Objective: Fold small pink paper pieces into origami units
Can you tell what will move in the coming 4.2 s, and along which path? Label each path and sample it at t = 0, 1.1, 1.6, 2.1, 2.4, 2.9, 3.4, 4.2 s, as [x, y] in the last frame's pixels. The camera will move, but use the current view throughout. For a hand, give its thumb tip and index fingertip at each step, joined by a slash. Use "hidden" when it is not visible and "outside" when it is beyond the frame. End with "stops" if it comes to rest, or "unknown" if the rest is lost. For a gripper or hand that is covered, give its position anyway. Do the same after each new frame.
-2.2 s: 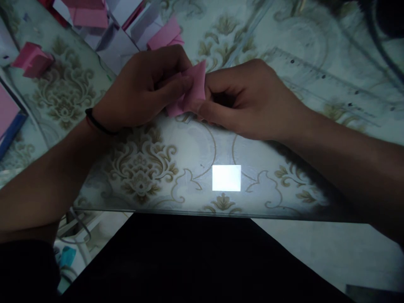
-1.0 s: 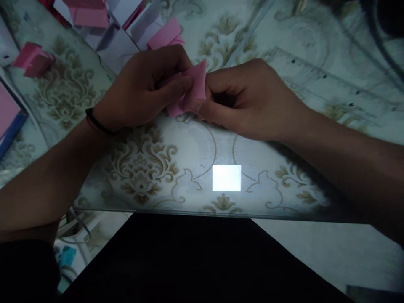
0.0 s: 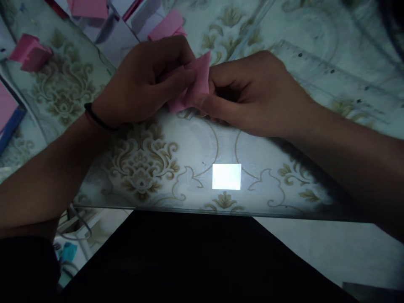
left hand: [197, 75]/[190, 82] [195, 75]/[189, 85] [195, 78]/[190, 82] [198, 74]/[192, 82] [197, 75]/[192, 82] [199, 75]/[193, 77] [199, 72]/[196, 79] [197, 65]/[194, 78]
right hand: [186, 101]/[214, 113] [185, 103]/[214, 113] [185, 102]/[215, 113] [185, 104]/[212, 115] [185, 98]/[210, 115] [186, 102]/[209, 115] stops

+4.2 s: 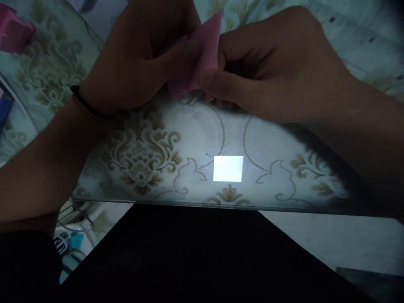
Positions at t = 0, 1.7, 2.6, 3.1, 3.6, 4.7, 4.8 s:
small folded pink paper piece: [199, 57] [200, 57] [199, 57] [199, 57] [200, 58] [180, 57] [180, 57]
left hand: [202, 30]/[197, 53] [204, 32]/[201, 58] [207, 46]/[197, 55] [204, 29]/[199, 57] [208, 41]/[199, 57] [184, 39]/[179, 63] [187, 32]/[180, 63]

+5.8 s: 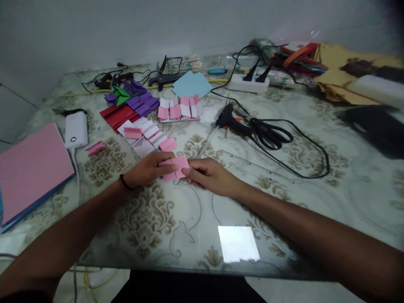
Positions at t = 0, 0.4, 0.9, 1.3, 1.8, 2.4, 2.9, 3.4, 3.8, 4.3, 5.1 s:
left hand: [180, 167]/[170, 172] [180, 167]/[169, 172] [182, 168]/[176, 171] [179, 162]/[170, 169] [179, 164]/[169, 171] [178, 164]/[173, 170] [180, 165]/[172, 171] [180, 164]/[175, 169] [177, 160]/[183, 155] [179, 165]/[181, 168] [180, 166]/[182, 168]
right hand: [180, 173]/[190, 184] [179, 174]/[189, 179] [180, 173]/[186, 173] [181, 178]/[178, 148] [180, 177]/[175, 163] [179, 181]/[180, 171] [182, 174]/[180, 160] [182, 170]/[179, 159] [181, 176]/[173, 168] [179, 185]/[174, 176] [179, 178]/[173, 178]

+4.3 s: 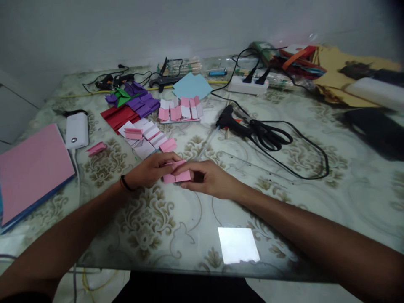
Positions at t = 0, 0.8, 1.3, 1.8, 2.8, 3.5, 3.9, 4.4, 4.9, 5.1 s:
left hand: [180, 166]/[182, 169] [180, 167]/[183, 169] [182, 170]/[183, 170] [182, 169]/[183, 170] [182, 168]/[181, 171] [181, 170]/[175, 175] stops
right hand: [180, 186]/[175, 177] [179, 179]/[173, 179] [179, 184]/[170, 181] [179, 183]/[170, 180] [180, 178]/[176, 180] [180, 177]/[181, 170] stops

